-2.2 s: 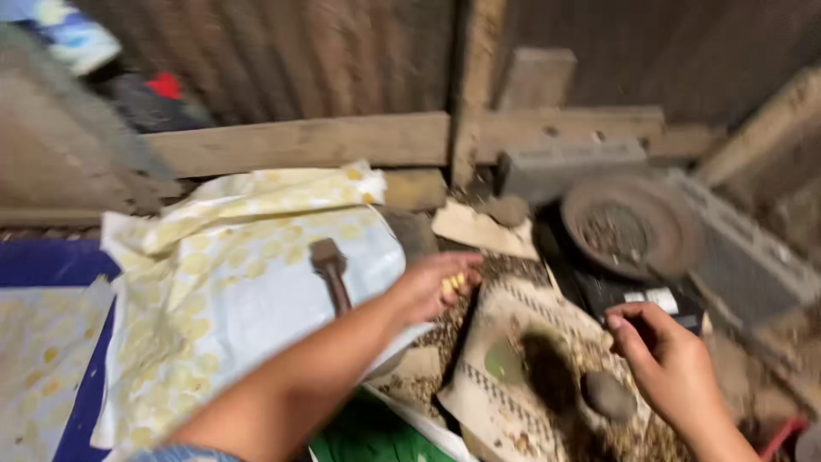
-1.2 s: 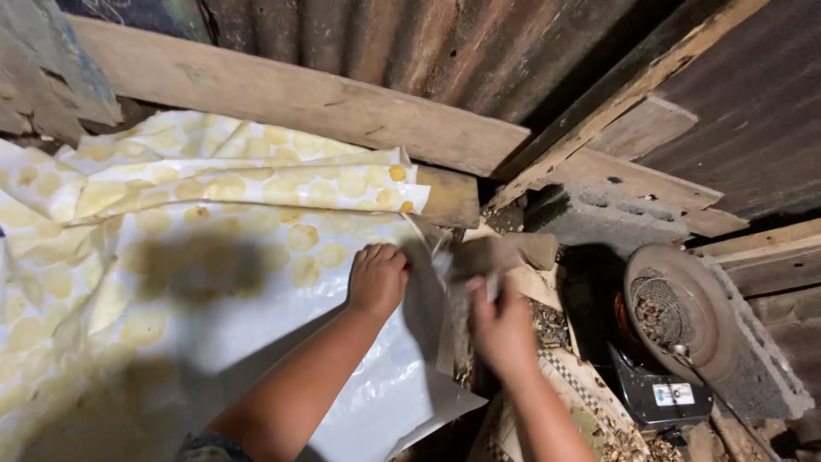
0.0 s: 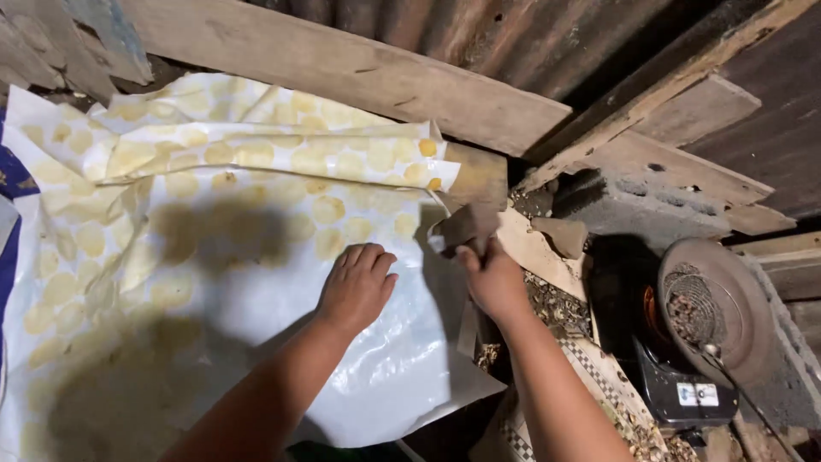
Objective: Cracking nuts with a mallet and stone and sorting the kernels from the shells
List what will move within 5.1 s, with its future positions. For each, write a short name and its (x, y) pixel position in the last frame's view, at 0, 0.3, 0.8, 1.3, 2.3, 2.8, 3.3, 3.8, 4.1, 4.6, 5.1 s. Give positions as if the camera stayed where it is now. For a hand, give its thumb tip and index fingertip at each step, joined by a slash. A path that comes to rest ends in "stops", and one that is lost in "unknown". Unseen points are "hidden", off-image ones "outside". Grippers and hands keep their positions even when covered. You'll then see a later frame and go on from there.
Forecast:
wooden-handled mallet: (471, 234) (469, 245) (477, 227) (441, 259) (428, 258) (424, 234) (380, 252) (378, 257) (393, 255) (356, 267) (348, 279)
handful of yellow kernels: hidden hidden hidden hidden (353, 271) hidden hidden hidden hidden (312, 285) hidden
left hand: (395, 278)/(392, 259) (382, 267)/(382, 260) (400, 260)/(398, 251) (376, 274)/(387, 255) (355, 278)/(352, 268) (360, 270)/(358, 263) (338, 269)/(347, 255) (334, 258)/(330, 256) (321, 283)/(318, 267) (318, 287)/(314, 282) (305, 286)/(305, 277)
right hand: (456, 251)/(478, 250) (457, 264)/(480, 259) (466, 251)/(485, 254) (435, 275)/(454, 274) (425, 279)/(449, 273) (427, 254)/(441, 272) (388, 273)/(408, 275) (384, 283)/(408, 271) (397, 277)/(427, 267) (368, 289)/(392, 280) (357, 305)/(387, 289)

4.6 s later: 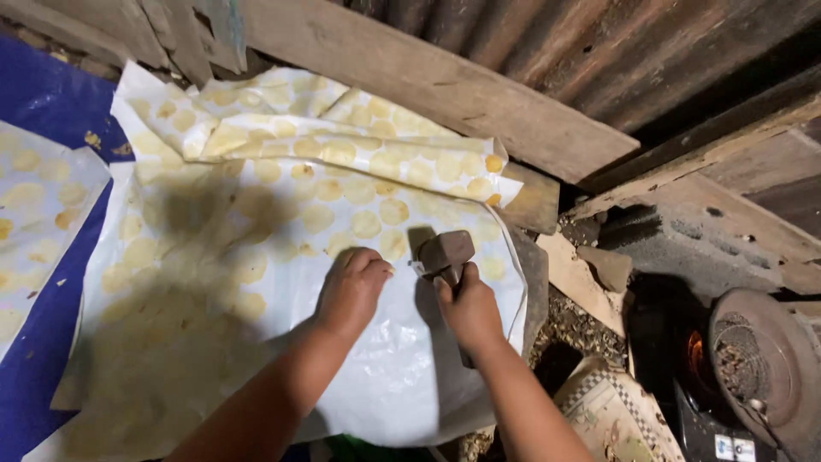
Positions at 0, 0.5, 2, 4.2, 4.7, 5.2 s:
wooden-handled mallet: (448, 258) (431, 268) (448, 270) hidden hidden hidden
left hand: (394, 274)/(390, 269) (382, 271)/(383, 262) (369, 274)/(382, 255) unknown
right hand: (440, 282)/(460, 278) (423, 296)/(451, 285) (426, 287)/(447, 282) outside outside outside

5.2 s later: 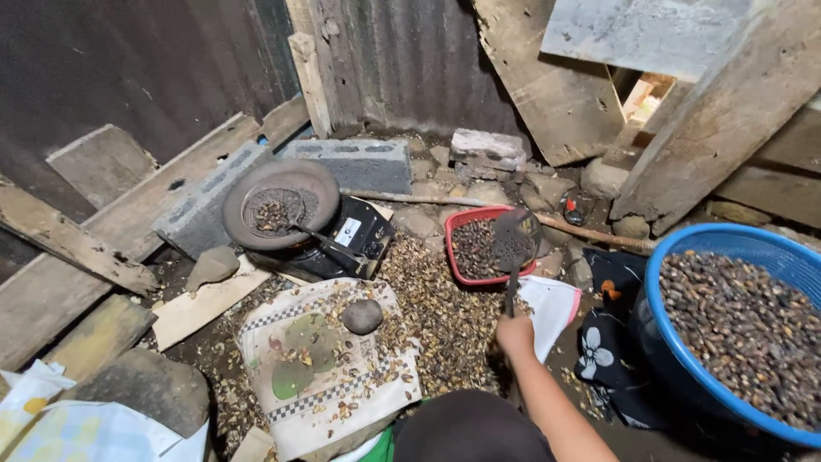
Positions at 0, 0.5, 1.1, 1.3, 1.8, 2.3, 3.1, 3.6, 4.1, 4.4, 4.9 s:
wire spider strainer: (276, 212) (276, 212) (274, 202) (269, 202) (223, 204) (275, 203) (282, 205) stops
perforated metal ladle: (516, 240) (451, 167) (293, 151) (296, 169) (276, 165) (274, 160) (507, 212) (504, 238) (494, 242) (485, 236) (490, 234)
right hand: (501, 319)/(503, 314) (486, 261)/(497, 242) (353, 195)/(354, 190) (346, 216)/(344, 214) (338, 213)/(334, 212) (335, 214)/(333, 207) (518, 308)/(521, 295) (511, 312)/(514, 303) (523, 311)/(520, 305) (521, 309)/(519, 302) (532, 315)/(527, 309)

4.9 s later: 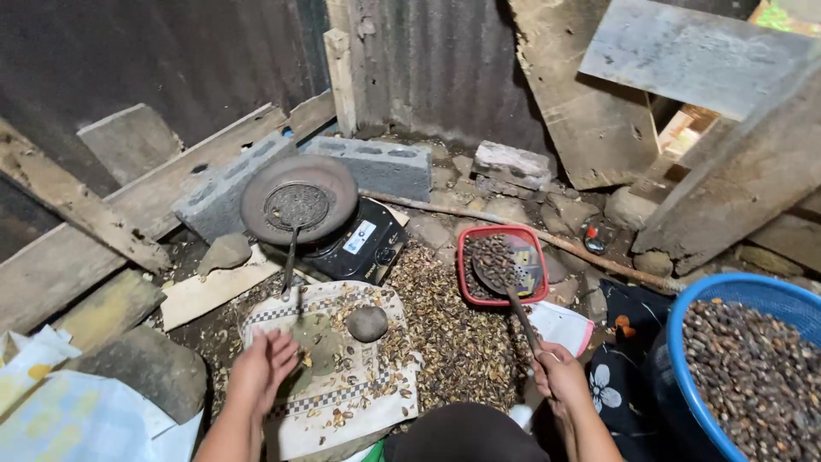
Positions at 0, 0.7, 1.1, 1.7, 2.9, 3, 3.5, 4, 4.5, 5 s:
round grey pounding stone: (367, 323) (367, 323) (367, 323) (367, 323) (367, 323) (367, 323) (367, 325) (301, 381) (311, 388) (306, 386)
wire spider strainer: (296, 209) (286, 212) (268, 170) (264, 159) (282, 187) (291, 193) (291, 200) stops
perforated metal ladle: (504, 264) (437, 212) (343, 176) (297, 196) (425, 169) (485, 199) (513, 236) stops
left hand: (253, 333)/(281, 335) (263, 286)/(282, 287) (222, 261)/(247, 263) (203, 249)/(230, 252) (254, 278)/(275, 278) (268, 282)/(290, 282) (257, 346)/(260, 340) (316, 395)/(277, 369) (323, 391)/(299, 359) (319, 385)/(293, 349)
right hand: (541, 354)/(536, 346) (488, 286)/(483, 280) (383, 221)/(384, 222) (339, 225)/(339, 227) (427, 265)/(434, 252) (460, 292)/(469, 281) (371, 326)/(363, 302) (296, 365)/(275, 347) (401, 312)/(394, 317) (412, 325)/(412, 334)

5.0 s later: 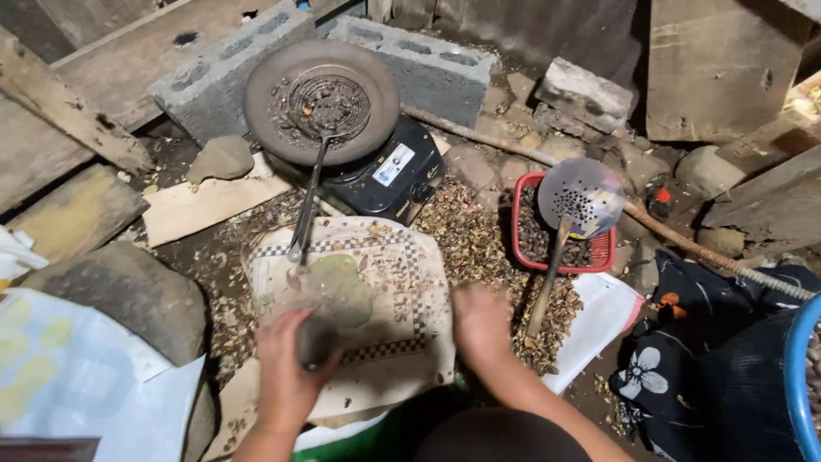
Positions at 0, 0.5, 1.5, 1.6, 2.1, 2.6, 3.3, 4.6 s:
round grey pounding stone: (317, 340) (358, 340) (358, 340) (358, 340) (358, 340) (358, 340) (358, 340) (380, 289)
wire spider strainer: (328, 105) (314, 97) (316, 36) (311, 52) (315, 92) (325, 111) stops
left hand: (340, 355)/(313, 311) (351, 318)/(339, 299) (329, 318)/(304, 287) (329, 317)/(305, 289) (317, 287)/(330, 296) (232, 267)/(245, 257) (242, 254)/(248, 241) (337, 319)/(326, 310)
right hand: (459, 299)/(457, 309) (295, 210)/(310, 198) (413, 161)/(403, 146) (407, 161)/(401, 150) (416, 173)/(408, 160) (320, 100)/(329, 98) (311, 100)/(308, 99) (356, 316)/(353, 283)

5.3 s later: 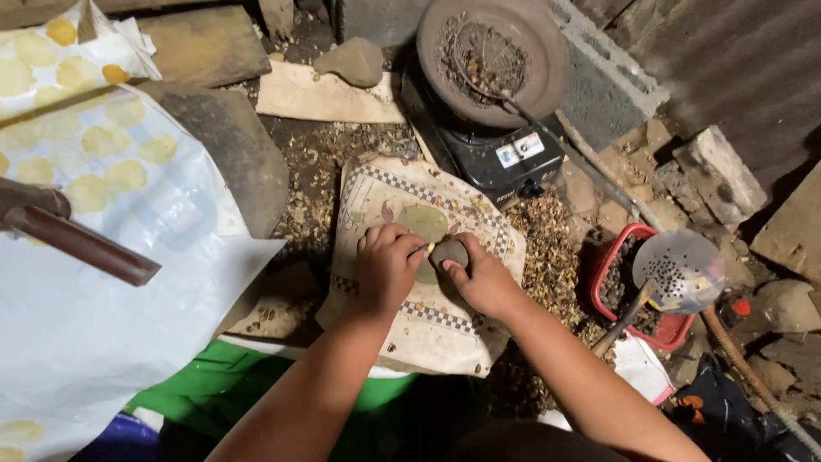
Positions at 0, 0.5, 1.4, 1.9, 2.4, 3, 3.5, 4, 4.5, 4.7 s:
round grey pounding stone: (449, 254) (445, 234) (439, 254) (441, 244) (419, 249) (437, 217) (420, 203) (432, 206) (408, 227) (436, 213)
left hand: (423, 257)/(419, 247) (422, 265)/(419, 255) (408, 259)/(408, 248) (392, 252)/(394, 239) (389, 247)/(391, 235) (393, 249)/(392, 233) (393, 248)/(388, 239) stops
right hand: (444, 268)/(450, 244) (443, 245)/(445, 215) (433, 271)/(433, 238) (427, 258)/(436, 230) (416, 267)/(414, 233) (429, 228)/(435, 197) (418, 214)/(421, 183) (424, 214)/(430, 189) (408, 241)/(409, 208) (424, 219)/(433, 192)

